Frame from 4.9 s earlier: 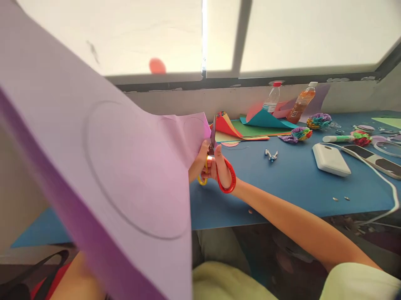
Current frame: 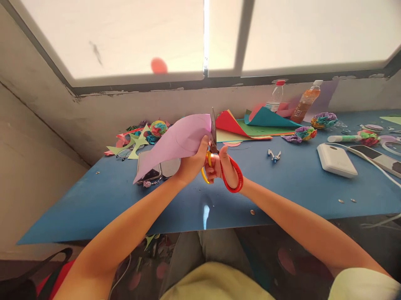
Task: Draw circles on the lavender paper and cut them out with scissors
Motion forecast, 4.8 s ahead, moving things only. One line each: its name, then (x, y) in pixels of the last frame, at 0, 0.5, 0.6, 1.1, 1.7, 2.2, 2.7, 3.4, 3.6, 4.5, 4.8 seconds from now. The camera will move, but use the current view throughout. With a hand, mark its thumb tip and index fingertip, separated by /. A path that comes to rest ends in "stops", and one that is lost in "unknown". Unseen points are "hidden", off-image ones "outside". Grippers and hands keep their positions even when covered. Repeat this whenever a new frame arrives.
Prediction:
lavender paper sheet: (179, 141) (180, 140) (180, 139) (179, 136) (174, 126) (176, 129) (178, 131) (176, 140) (175, 138) (176, 134) (171, 127)
left hand: (207, 135)/(205, 151) (209, 135)/(205, 152) (209, 135)/(204, 151) (206, 135)/(200, 146) (196, 133)/(189, 147) unknown
right hand: (227, 143)/(206, 168) (227, 145)/(206, 167) (226, 145)/(206, 167) (219, 145)/(211, 165) (221, 150)/(199, 171) (227, 143)/(201, 169) (226, 142)/(203, 166) (223, 143)/(198, 168) (222, 145)/(202, 169) stops

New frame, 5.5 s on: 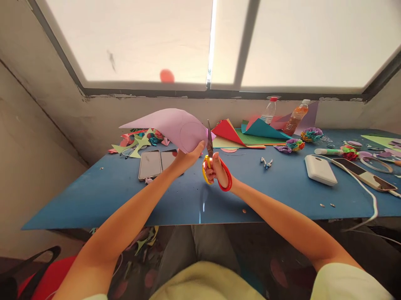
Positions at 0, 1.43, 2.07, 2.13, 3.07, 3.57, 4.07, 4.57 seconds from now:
lavender paper sheet: (175, 127) (185, 135) (185, 138) (186, 139) (184, 135) (184, 133) (187, 133) (190, 133)
right hand: (216, 151)/(207, 169) (216, 151)/(197, 169) (218, 146)/(194, 163) (218, 146)/(193, 162) (220, 142)/(207, 166) (214, 158)/(205, 166) (221, 146)/(201, 169) unknown

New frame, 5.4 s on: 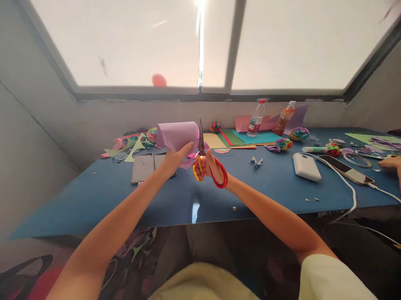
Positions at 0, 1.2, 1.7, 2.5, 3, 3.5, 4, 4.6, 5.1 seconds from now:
right hand: (210, 148)/(199, 168) (210, 149)/(196, 168) (208, 149)/(198, 168) (203, 153)/(195, 172) (211, 149)/(190, 172) (216, 145)/(192, 171) (216, 146)/(196, 170) (213, 147)/(202, 169) (206, 157)/(187, 176)

